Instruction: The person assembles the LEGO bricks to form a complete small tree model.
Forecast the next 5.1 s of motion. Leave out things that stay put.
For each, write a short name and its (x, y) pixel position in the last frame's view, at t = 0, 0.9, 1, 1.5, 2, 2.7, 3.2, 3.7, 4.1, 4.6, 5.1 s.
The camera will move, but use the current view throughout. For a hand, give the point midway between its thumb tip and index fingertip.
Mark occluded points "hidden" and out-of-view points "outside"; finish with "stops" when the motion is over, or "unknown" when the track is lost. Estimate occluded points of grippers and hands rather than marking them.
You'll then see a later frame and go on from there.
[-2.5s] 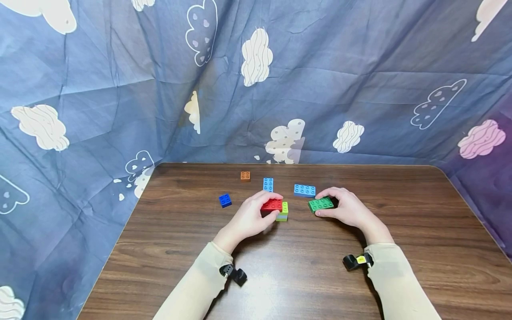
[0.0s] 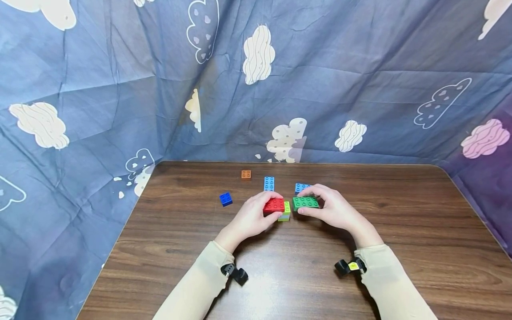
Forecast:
right hand: (306, 204) (302, 208) (302, 208) (302, 206) (301, 201) (297, 204) stops

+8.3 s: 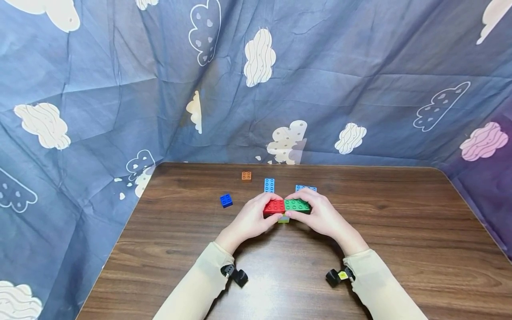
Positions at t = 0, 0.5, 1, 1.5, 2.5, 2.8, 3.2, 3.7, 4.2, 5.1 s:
light blue 2x4 LEGO brick: (306, 188) (306, 188) (306, 188) (306, 188) (313, 198) (317, 203) (322, 189) (300, 195) (290, 201) (283, 205)
right hand: (295, 208) (294, 209) (293, 208) (299, 211) (318, 200) (322, 203) (326, 190) (303, 196) (292, 202) (285, 207)

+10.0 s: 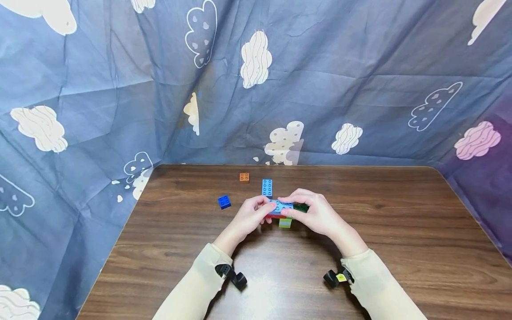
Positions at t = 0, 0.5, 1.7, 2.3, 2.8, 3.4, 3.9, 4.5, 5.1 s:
LEGO tree base with red brick on lime and gray trunk: (278, 217) (277, 216) (271, 214) stops
green 2x4 LEGO brick: (300, 208) (298, 208) (293, 207) stops
light blue 2x4 LEGO brick: (280, 208) (280, 207) (273, 204) stops
dark blue 2x2 LEGO brick: (224, 202) (224, 202) (224, 202) (224, 202) (224, 202) (224, 201) (225, 201) (235, 189) (260, 190)
left hand: (282, 207) (283, 207) (274, 203) (260, 198) (232, 190) (235, 200) (235, 201) (245, 190) (270, 191)

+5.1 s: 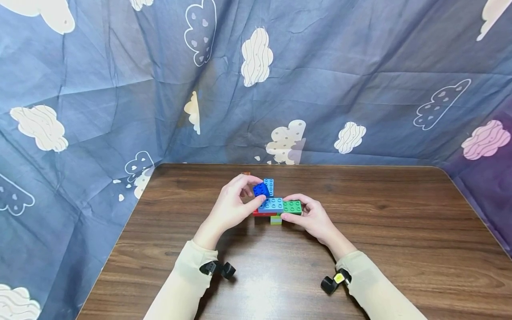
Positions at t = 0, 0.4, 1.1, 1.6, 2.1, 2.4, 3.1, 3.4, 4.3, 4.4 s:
LEGO tree base with red brick on lime and gray trunk: (268, 214) (275, 218) (276, 221) (279, 222) (276, 221) (276, 221) (277, 222) (278, 223) (277, 220) (278, 218)
dark blue 2x2 LEGO brick: (261, 190) (272, 197) (281, 201) (288, 199) (288, 200) stops
left hand: (271, 191) (282, 198) (292, 202) (300, 199) (300, 200) (300, 201) (297, 206) (297, 208) (293, 203) (290, 202)

